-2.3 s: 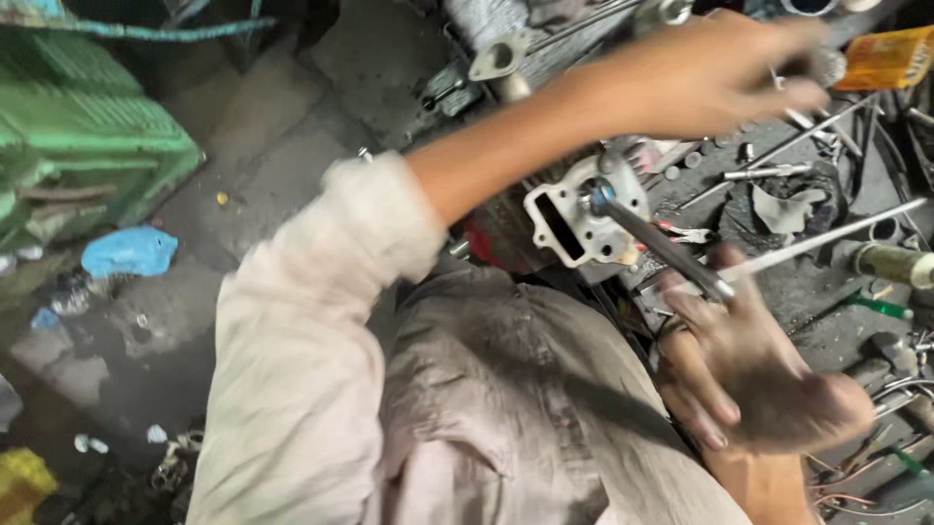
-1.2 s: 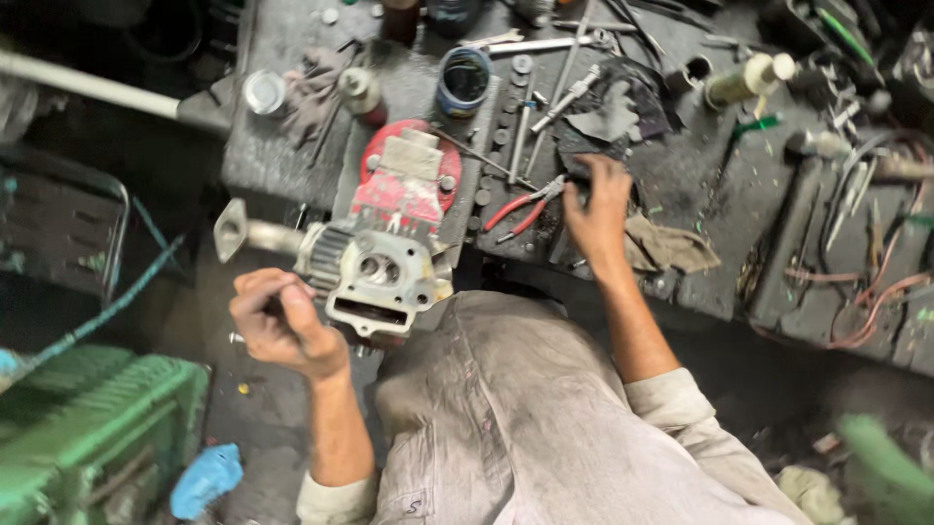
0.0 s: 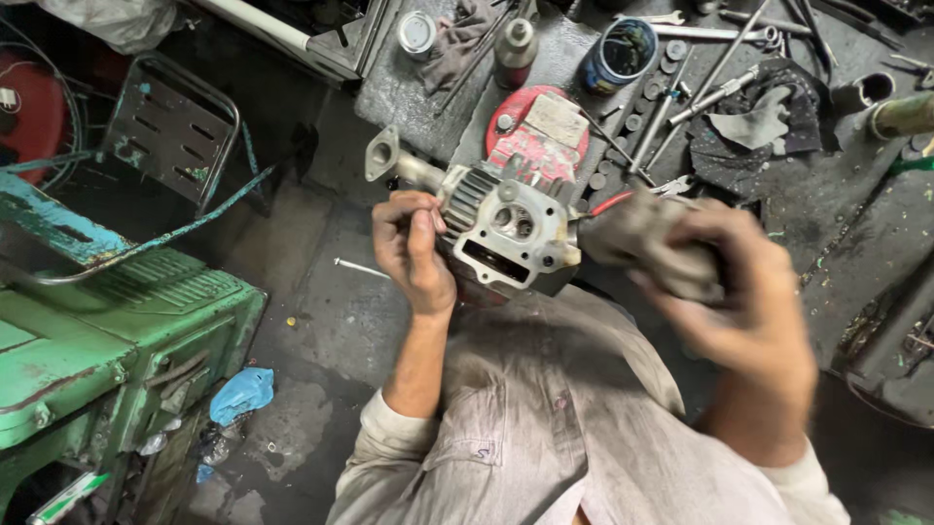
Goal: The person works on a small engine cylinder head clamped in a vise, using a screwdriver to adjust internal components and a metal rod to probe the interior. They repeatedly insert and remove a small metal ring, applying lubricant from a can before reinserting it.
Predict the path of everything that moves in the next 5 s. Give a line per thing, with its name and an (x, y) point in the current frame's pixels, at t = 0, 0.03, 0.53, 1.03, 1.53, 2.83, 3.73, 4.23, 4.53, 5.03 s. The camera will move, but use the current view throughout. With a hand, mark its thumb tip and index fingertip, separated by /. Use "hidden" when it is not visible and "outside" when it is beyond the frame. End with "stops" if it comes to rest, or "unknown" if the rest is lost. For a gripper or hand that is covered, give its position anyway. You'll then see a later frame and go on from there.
dirty grey-brown rag: (654, 245) (626, 238) (724, 224) (624, 231) (575, 226) (590, 207) (587, 258) (644, 202) (676, 171) (676, 171)
left hand: (423, 216)/(422, 208) (419, 219)/(417, 212) (341, 215)/(345, 208) (368, 180)/(368, 170) (354, 204)/(355, 199) (399, 294)/(399, 288) (400, 273)/(403, 269) (408, 231)/(401, 224) (404, 243)/(398, 236) (421, 240)/(392, 215)
right hand: (649, 293)/(676, 247) (623, 285)/(641, 241) (699, 251)/(724, 205) (589, 265)/(580, 218) (560, 259)/(556, 227) (569, 222)/(571, 194) (565, 297)/(583, 283) (594, 171)/(593, 139) (607, 117)/(639, 101) (679, 133)/(699, 106)

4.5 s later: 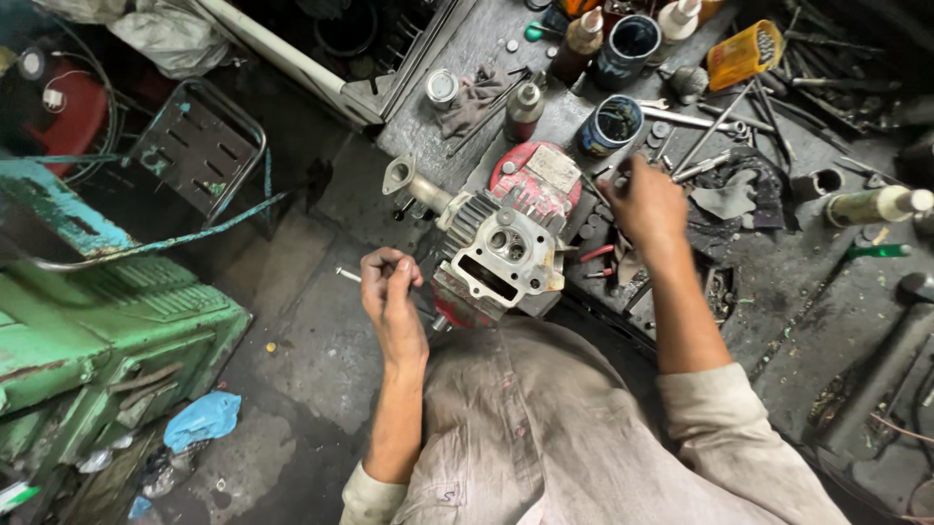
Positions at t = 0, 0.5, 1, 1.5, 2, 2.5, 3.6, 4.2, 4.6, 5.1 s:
left hand: (405, 261)/(400, 255) (421, 260)/(398, 236) (469, 235)/(449, 195) (466, 235)/(461, 209) (466, 234)/(463, 208) (465, 237)/(462, 204) (463, 235)/(469, 208) (465, 237)/(456, 197) stops
right hand: (598, 180)/(627, 170) (658, 199)/(676, 179) (530, 232)/(554, 233) (517, 235)/(545, 246) (513, 276)/(532, 264) (497, 284)/(510, 251) (502, 285)/(507, 248) (522, 275)/(516, 249) (542, 270)/(522, 259) (576, 229)/(609, 190)

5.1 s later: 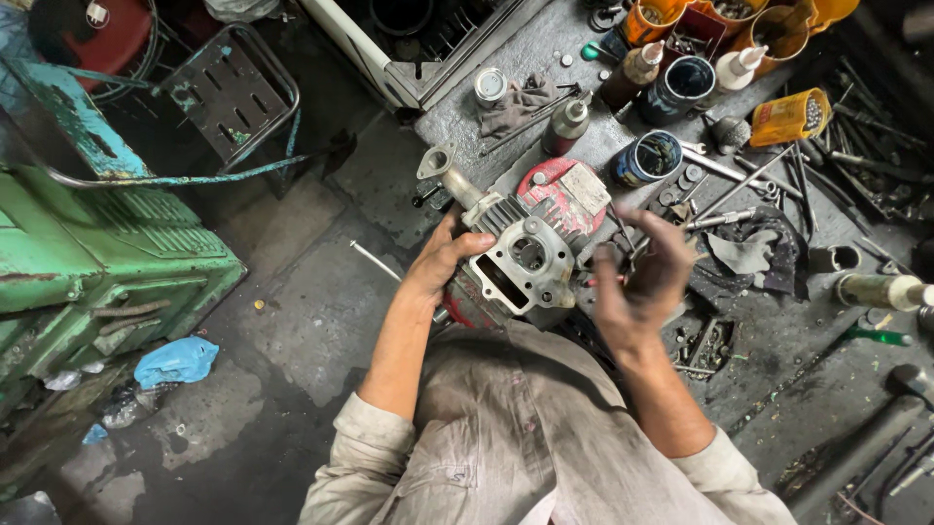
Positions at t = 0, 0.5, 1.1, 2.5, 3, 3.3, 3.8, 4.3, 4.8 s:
left hand: (486, 240)/(483, 193) (485, 238)/(478, 195) (486, 236)/(477, 192) (473, 235)/(470, 191) (389, 293)/(390, 283) (394, 373)/(396, 381) (425, 365)/(427, 371) (463, 159)/(469, 163) (497, 195)/(508, 183)
right hand: (598, 254)/(641, 223) (554, 307)/(564, 259) (527, 281)/(527, 245) (640, 239)/(637, 235) (626, 203)/(632, 193) (658, 200)/(657, 193) (650, 229)/(648, 216) (535, 215)/(518, 181) (529, 221)/(547, 197)

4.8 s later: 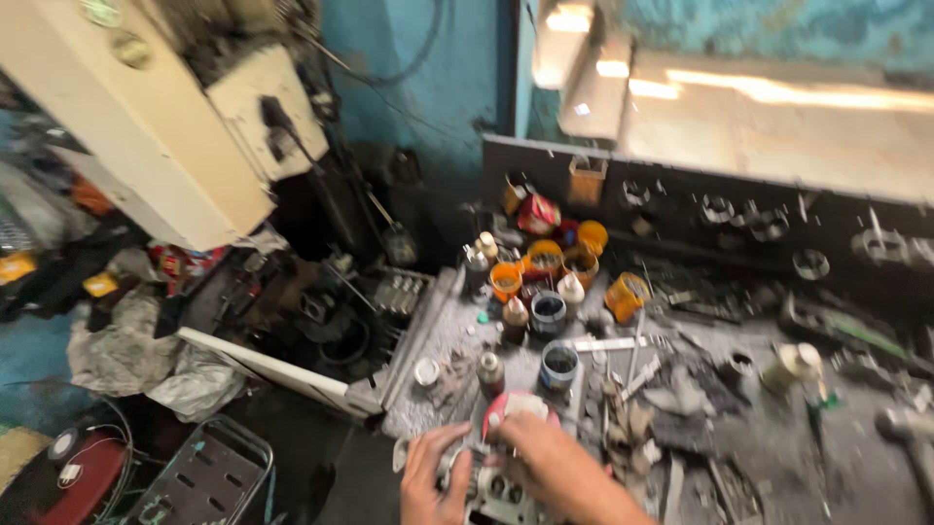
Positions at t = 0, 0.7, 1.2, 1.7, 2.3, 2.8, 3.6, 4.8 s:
small metal engine valve: hidden (536, 487) hidden hidden hidden hidden hidden (580, 451)
left hand: (461, 457)/(464, 443) (522, 500)/(512, 484) (517, 501)/(503, 501) (509, 478)/(495, 477) (502, 471)/(491, 472) (523, 480)/(509, 475) (528, 475)/(514, 472) (569, 465)/(565, 469)
right hand: (493, 465)/(495, 438) (553, 498)/(559, 484) (583, 348)/(579, 336) (558, 324)/(553, 312) (569, 316)/(561, 289) (565, 329)/(557, 307) (551, 319)/(552, 290) (650, 474)/(570, 426)

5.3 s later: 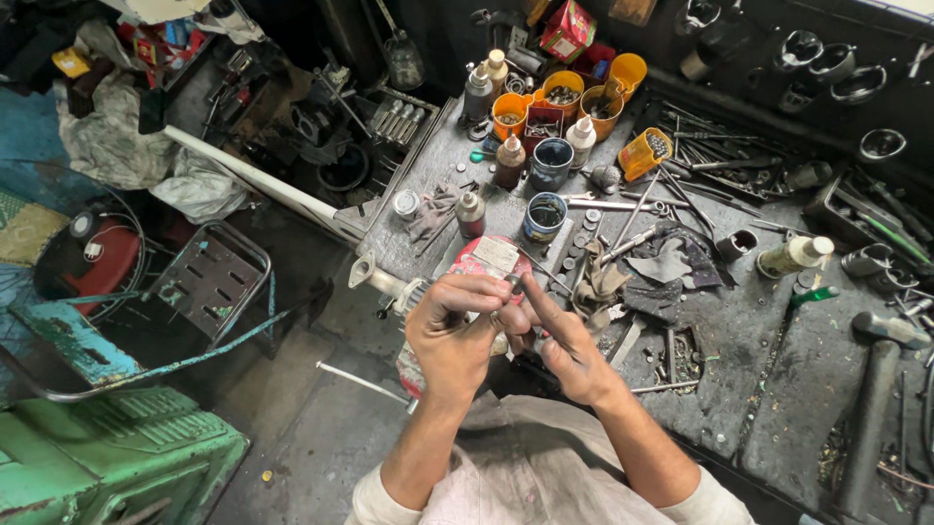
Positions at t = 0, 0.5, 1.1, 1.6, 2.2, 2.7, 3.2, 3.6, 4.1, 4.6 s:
small metal engine valve: (514, 289) (503, 290) (451, 367) (374, 373) (515, 319) (517, 308) (391, 315) (447, 358) (538, 265) (470, 327)
left hand: (502, 302)/(489, 306) (515, 305)/(476, 301) (439, 364)/(421, 366) (374, 377)/(346, 382) (505, 337)/(486, 334) (502, 317)/(484, 322) (403, 320)/(393, 338) (453, 388)/(455, 387) (455, 371)/(451, 379) (434, 335)/(411, 327)
right hand: (546, 348)/(527, 271) (530, 346)/(527, 292) (571, 173)/(562, 145) (569, 183)/(564, 130) (623, 300)/(547, 267) (599, 318)/(535, 289) (538, 321)/(537, 303) (473, 374)/(483, 349) (523, 296)/(545, 261) (485, 332)/(476, 307)

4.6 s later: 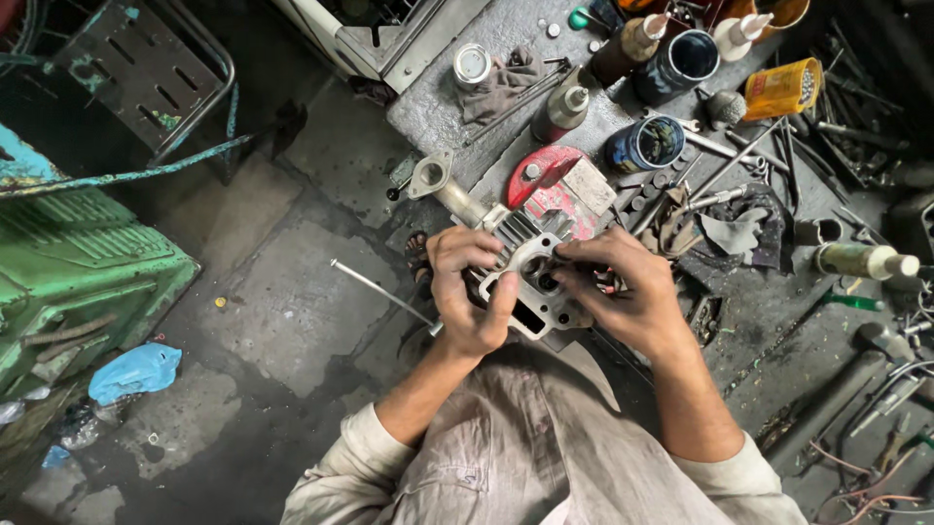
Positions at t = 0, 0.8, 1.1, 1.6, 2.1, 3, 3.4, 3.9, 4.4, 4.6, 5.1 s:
small metal engine valve: hidden hidden hidden (652, 283) hidden hidden hidden hidden (675, 287) (727, 326) (721, 330)
left hand: (506, 274)/(483, 260) (472, 266)/(453, 260) (474, 274)/(457, 275) (607, 313)/(602, 292) (552, 268)/(570, 264) (561, 262)/(582, 252) (565, 261)/(587, 250) (524, 256)/(534, 237) (643, 302)/(644, 301) (697, 333)/(695, 330) (696, 314)/(704, 327)
right hand: (560, 280)/(563, 252) (621, 241)/(636, 222) (616, 180)/(655, 175) (677, 277)/(734, 216) (681, 78)/(696, 50) (669, 81)/(676, 57) (667, 78)/(684, 48) (711, 85)/(722, 55) (836, 284)/(735, 212) (815, 321)/(737, 254) (758, 358)/(688, 258)

